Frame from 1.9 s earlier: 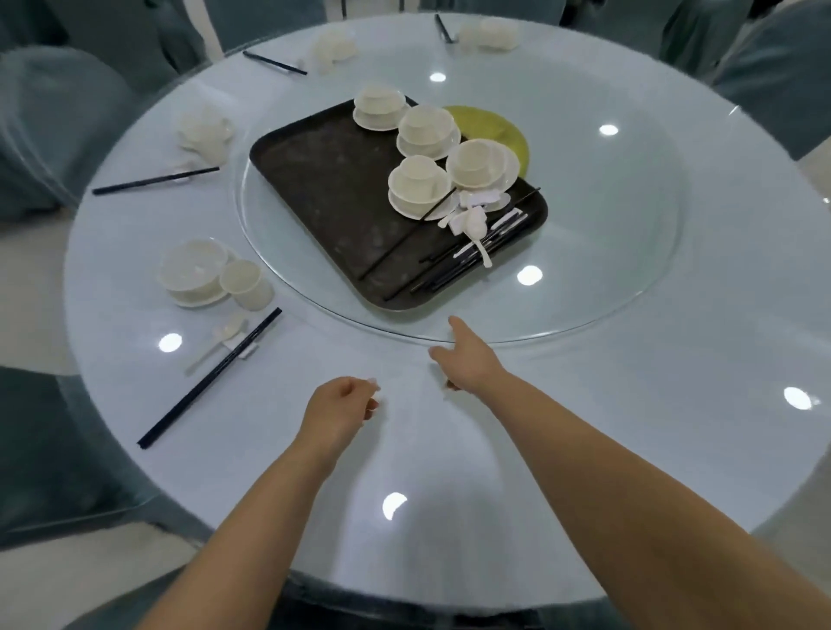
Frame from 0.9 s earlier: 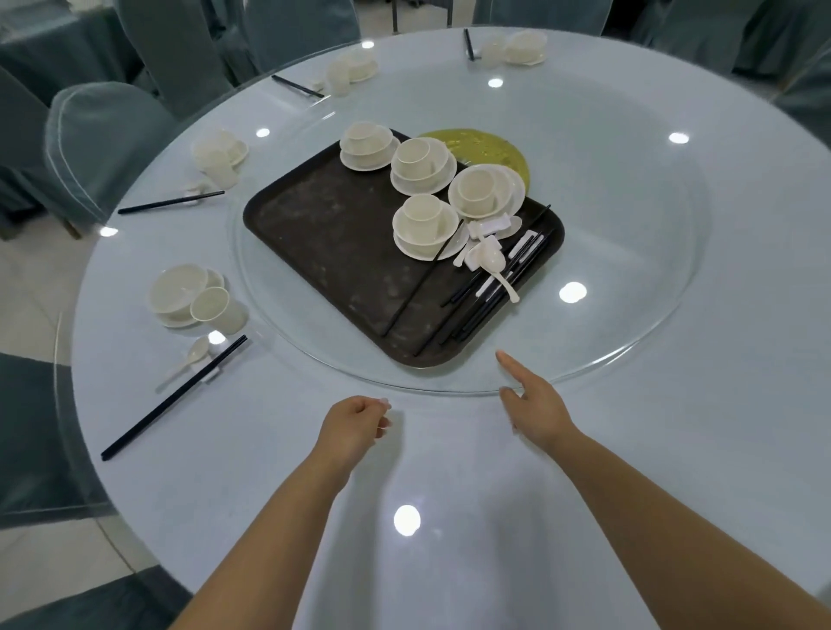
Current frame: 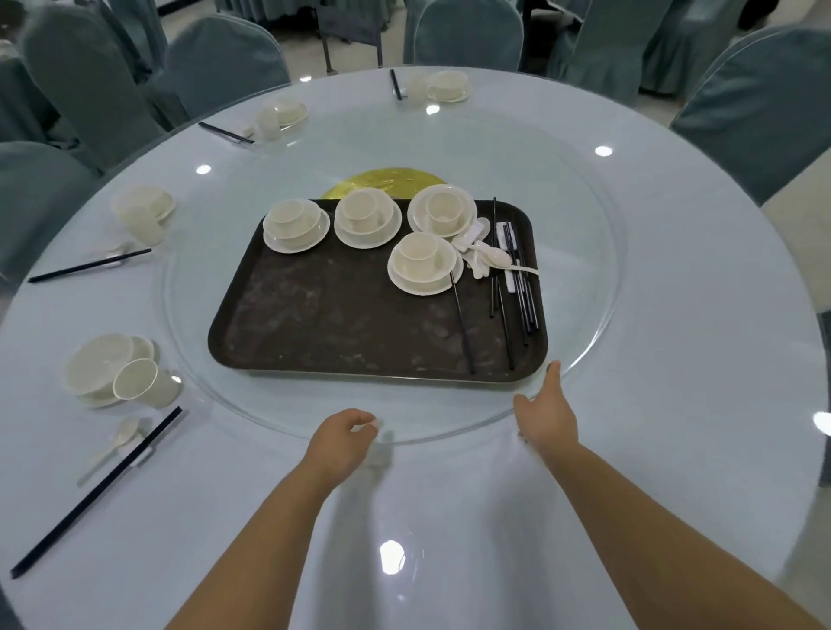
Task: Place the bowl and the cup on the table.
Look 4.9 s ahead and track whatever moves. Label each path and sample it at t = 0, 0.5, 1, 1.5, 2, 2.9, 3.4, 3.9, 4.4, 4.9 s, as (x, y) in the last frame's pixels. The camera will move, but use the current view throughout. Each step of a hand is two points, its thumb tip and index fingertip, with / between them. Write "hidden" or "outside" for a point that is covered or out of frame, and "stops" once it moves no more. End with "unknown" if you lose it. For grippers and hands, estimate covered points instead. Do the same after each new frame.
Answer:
small white plate: (425, 273) (425, 273) (425, 273) (404, 281) (376, 360) (274, 547) stops
white bowl: (422, 260) (422, 260) (422, 260) (413, 267) (381, 336) (268, 526) (261, 524) stops
white cup: (418, 252) (418, 252) (418, 252) (412, 256) (376, 326) (263, 513) (257, 509) (238, 521) (259, 503) (299, 468)
left hand: (372, 421)/(374, 417) (371, 406)/(370, 401) (363, 404)/(369, 403) (367, 403)/(374, 398) (328, 423)/(333, 419) (228, 556)/(239, 528) (214, 556)/(206, 522) (220, 569)/(235, 519) (228, 549)/(240, 505) (267, 509)/(271, 477)
right hand: (522, 395)/(558, 361) (545, 335)/(560, 314) (436, 298)/(433, 298) (438, 308)/(435, 298) (429, 354)/(419, 345) (330, 536)/(330, 503) (285, 509)/(298, 492) (252, 510)/(253, 522) (285, 505)/(288, 482) (319, 459)/(303, 452)

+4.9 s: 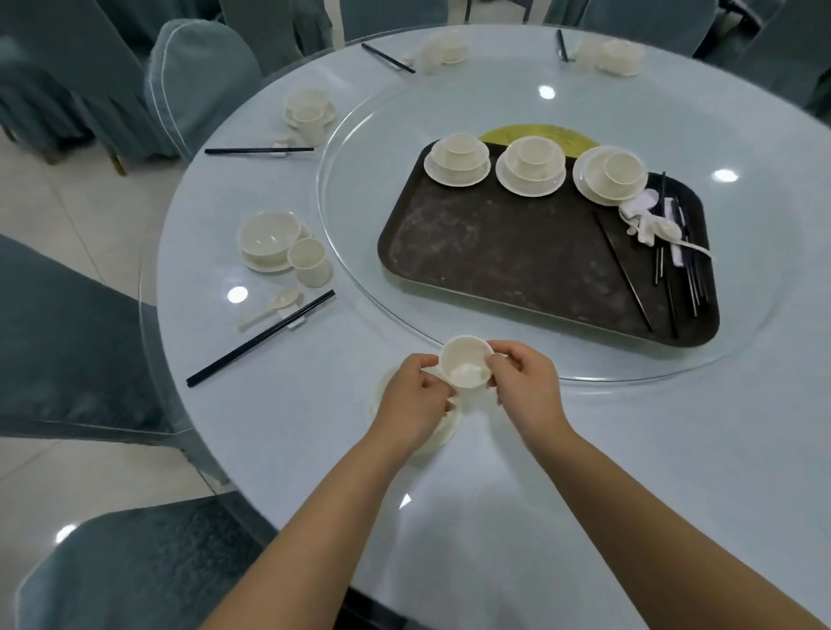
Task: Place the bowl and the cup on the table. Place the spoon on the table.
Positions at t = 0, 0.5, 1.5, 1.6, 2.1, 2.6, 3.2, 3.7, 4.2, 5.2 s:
small white plate: (426, 423) (426, 423) (411, 409) (409, 407) (399, 400) stops
white cup: (466, 362) (498, 390) stops
white chopstick rest: hidden hidden hidden hidden hidden hidden (660, 225) (656, 224) (660, 219) (546, 359)
left hand: (437, 386)/(440, 362) (481, 412)/(480, 383) (371, 427)/(376, 410) (362, 424)/(355, 395) (386, 380)/(387, 350) (491, 300)/(495, 289) (554, 290)/(544, 284) (551, 298)/(540, 289) (553, 294)/(544, 285) (543, 371)/(551, 366)
right hand: (490, 359)/(477, 348) (527, 377)/(511, 378) (438, 435)/(450, 402) (448, 442)/(458, 410) (492, 411)/(506, 410) (605, 357)/(598, 352) (682, 274)/(673, 268) (646, 235)/(649, 236) (657, 234)/(645, 251) (554, 389)/(539, 375)

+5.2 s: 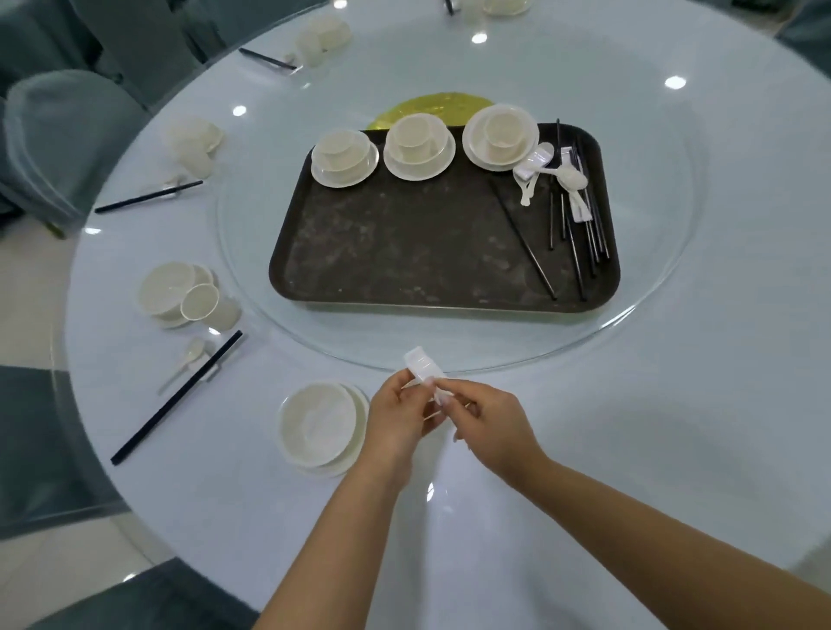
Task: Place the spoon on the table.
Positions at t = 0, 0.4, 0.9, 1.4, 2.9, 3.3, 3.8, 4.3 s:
white cup: (412, 391) (412, 391) (412, 391) (412, 391) (392, 400) stops
white chopstick rest: (425, 369) (428, 434) (434, 466) (419, 453) (414, 453) (418, 452) (409, 453) (408, 454)
left hand: (430, 379)/(439, 371) (432, 434)/(440, 412) (419, 493)/(432, 479) (406, 487)/(420, 465) (369, 430)/(361, 399) (338, 487)/(350, 490) (314, 469)/(329, 486) (303, 479)/(314, 500)
right hand: (446, 394)/(431, 382) (420, 400)/(423, 406) (456, 452)/(464, 458) (443, 445)/(447, 444) (423, 415)/(408, 388) (420, 462)/(427, 430) (413, 461)/(418, 432) (413, 465)/(417, 435)

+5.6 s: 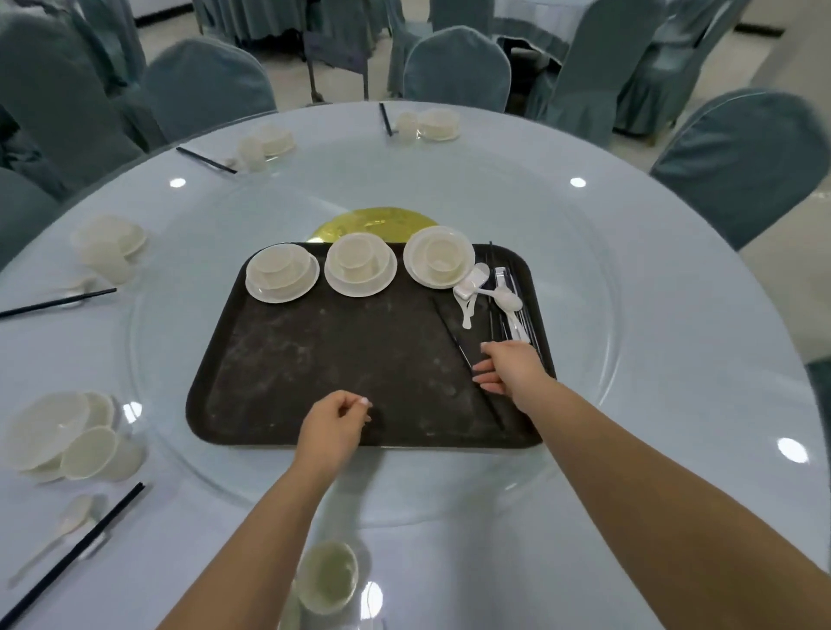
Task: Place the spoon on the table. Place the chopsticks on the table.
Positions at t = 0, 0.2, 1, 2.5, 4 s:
white spoon: (466, 307) (466, 307) (446, 372) outside outside
left hand: (361, 398)/(367, 410) (361, 406)/(367, 413) (380, 441)/(392, 447) outside outside
right hand: (480, 346)/(479, 354) (466, 324)/(466, 336) (444, 388)/(443, 402) outside outside

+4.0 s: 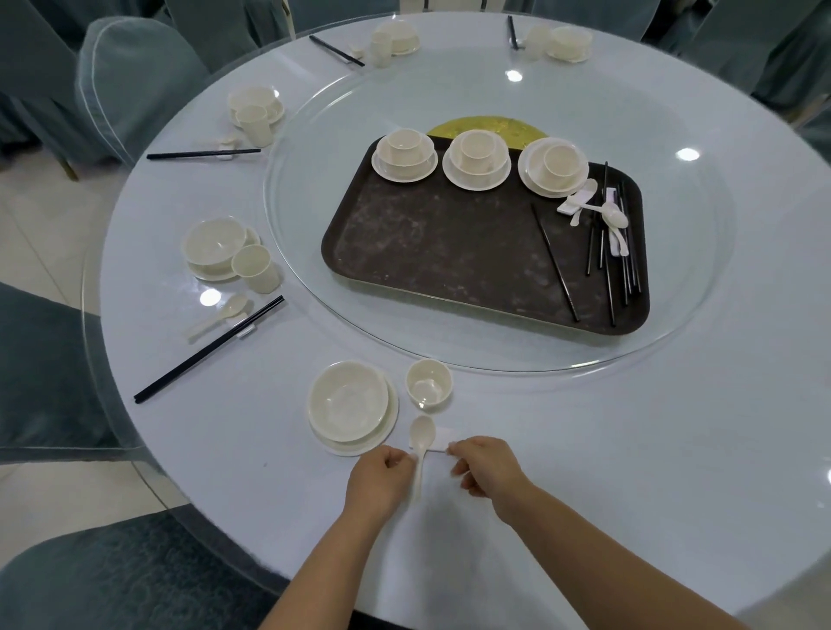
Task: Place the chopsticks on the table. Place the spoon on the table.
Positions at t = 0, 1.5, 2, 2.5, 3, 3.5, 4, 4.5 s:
pair of black chopsticks: (554, 262) (554, 262) (554, 262) (554, 262) (554, 262) (554, 262) (548, 261) (588, 286)
left hand: (411, 454)/(405, 474) (413, 454)/(401, 477) (401, 450)/(390, 474) (438, 359)/(437, 383) (519, 278)/(521, 306) (566, 283)/(551, 294) (558, 286)/(550, 294) (563, 290)/(578, 304)
right hand: (451, 445)/(450, 458) (448, 461)/(442, 429) (453, 452)/(449, 418) (493, 366)/(489, 356) (600, 294)/(604, 284) (602, 298)/(611, 294) (605, 298)/(613, 304) (588, 304)/(596, 316)

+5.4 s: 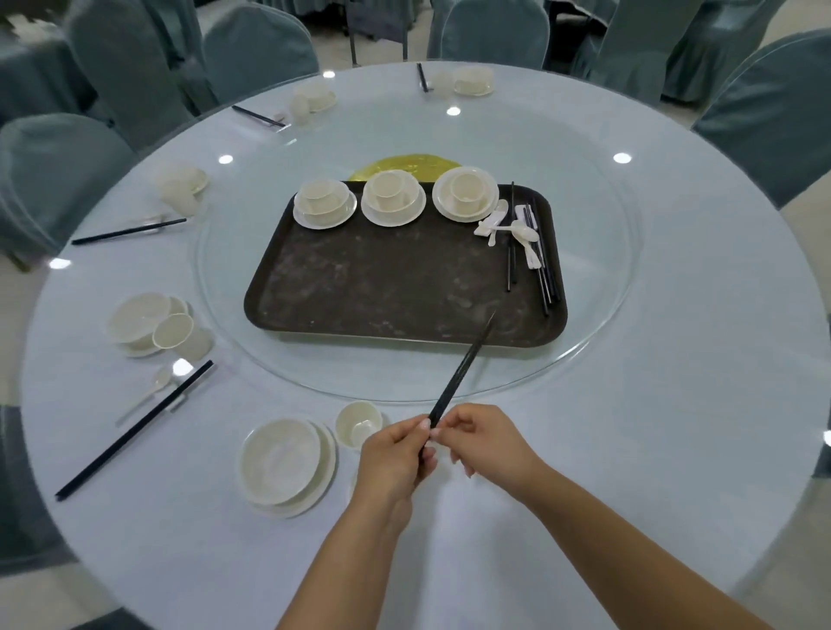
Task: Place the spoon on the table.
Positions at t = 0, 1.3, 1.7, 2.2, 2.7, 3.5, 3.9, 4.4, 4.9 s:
pair of black chopsticks: (454, 383) (407, 472) (401, 484) (400, 516) (401, 535) (394, 535) (394, 536) stops
left hand: (429, 425)/(437, 421) (410, 528)/(416, 526) (404, 530)/(405, 526) (402, 560)/(398, 552) (401, 570)/(396, 560) (385, 565)/(393, 565) (383, 562)/(391, 561) (384, 561)/(390, 561) (394, 558)/(388, 559)
right hand: (434, 427)/(438, 442) (395, 441)/(393, 453) (386, 462)/(388, 468) (391, 500)/(394, 504) (395, 524)/(401, 527) (395, 536)/(401, 532) (396, 538)/(401, 534) (394, 535)/(401, 533) (398, 510)/(407, 526)

